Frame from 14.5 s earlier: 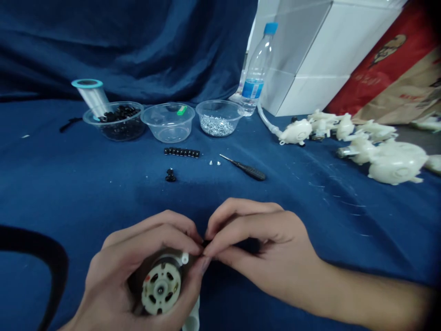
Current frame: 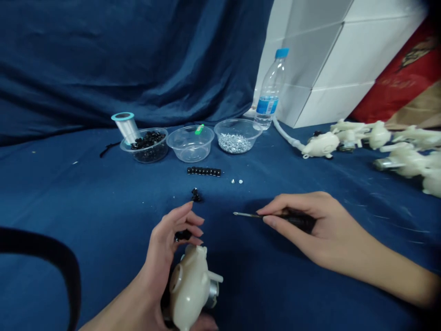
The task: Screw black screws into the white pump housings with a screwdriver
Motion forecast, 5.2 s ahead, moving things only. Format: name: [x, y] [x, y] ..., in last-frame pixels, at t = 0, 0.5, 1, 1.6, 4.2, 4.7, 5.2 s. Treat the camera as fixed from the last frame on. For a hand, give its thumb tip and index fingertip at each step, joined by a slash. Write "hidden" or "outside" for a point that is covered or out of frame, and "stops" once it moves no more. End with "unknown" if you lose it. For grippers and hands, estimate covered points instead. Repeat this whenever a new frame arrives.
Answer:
small black plastic part with screw: [183, 235] [171, 226] [166, 231] [202, 269] [257, 298] [261, 299] hidden
left hand: [196, 257]/[188, 204] [172, 225]/[167, 187] [158, 220]/[165, 186] [224, 292]/[206, 226] [230, 288]/[247, 299] unknown
right hand: [265, 219]/[261, 222] [264, 219]/[259, 222] [262, 219]/[255, 219] [260, 221]/[255, 221] [261, 297]/[270, 308] [259, 301]/[274, 316] [271, 257]/[257, 232]

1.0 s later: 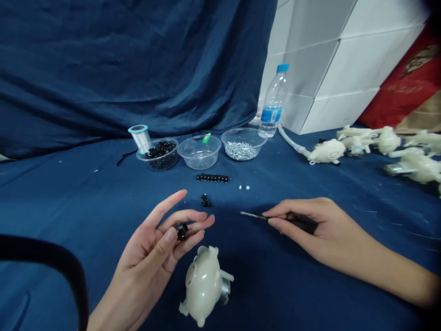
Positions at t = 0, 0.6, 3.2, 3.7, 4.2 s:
small black plastic part with screw: [181, 232] [214, 264] [264, 293] [268, 294] hidden
left hand: [174, 222]/[179, 192] [234, 286]/[217, 227] [240, 286]/[256, 295] unknown
right hand: [268, 223]/[262, 223] [267, 225]/[262, 226] [268, 292]/[275, 299] [266, 296]/[280, 307] [276, 256]/[263, 233]

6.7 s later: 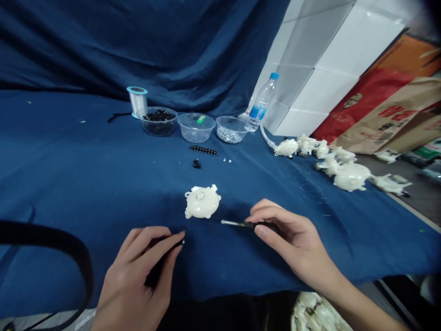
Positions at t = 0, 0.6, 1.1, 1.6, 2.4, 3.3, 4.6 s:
black-handled screwdriver: [254, 225] [211, 229] [201, 224] [195, 226] [206, 229] [207, 230] [204, 233]
small black plastic part with screw: [181, 244] [172, 236] stops
left hand: [176, 245]/[188, 231] [168, 236]/[172, 241] [165, 232]/[171, 241] [164, 232]/[168, 241] [165, 235]/[166, 244] [167, 237]/[167, 247] [169, 236]/[166, 246]
right hand: [253, 224]/[248, 224] [218, 231]/[205, 232] [213, 225]/[197, 232] [212, 229]/[192, 228] [203, 228]/[204, 239] [200, 235]/[208, 242] [198, 233]/[203, 248]

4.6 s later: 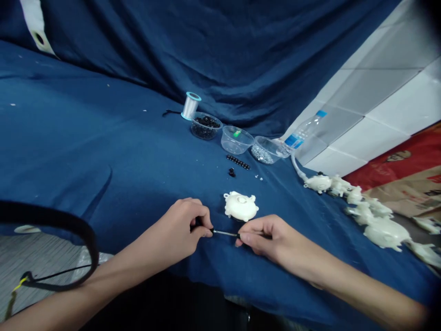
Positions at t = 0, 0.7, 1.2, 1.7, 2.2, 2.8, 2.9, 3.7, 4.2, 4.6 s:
black-handled screwdriver: [243, 236] [240, 237] [242, 238] [240, 237] [244, 234] [240, 231] [243, 236] [238, 230] [235, 231] [235, 232]
left hand: [208, 228]/[208, 236] [208, 230]/[205, 233] [206, 229]/[204, 235] [206, 228]/[205, 235] [205, 226]/[204, 233] [204, 226]/[203, 233] [204, 226]/[202, 233] stops
right hand: [238, 234]/[238, 250] [236, 234]/[235, 250] [240, 234]/[239, 251] [252, 245]/[241, 237] [238, 237]/[233, 228] [232, 229]/[237, 244] [238, 235]/[234, 229] [248, 235]/[230, 228] [229, 228]/[229, 238] [235, 230]/[228, 236]

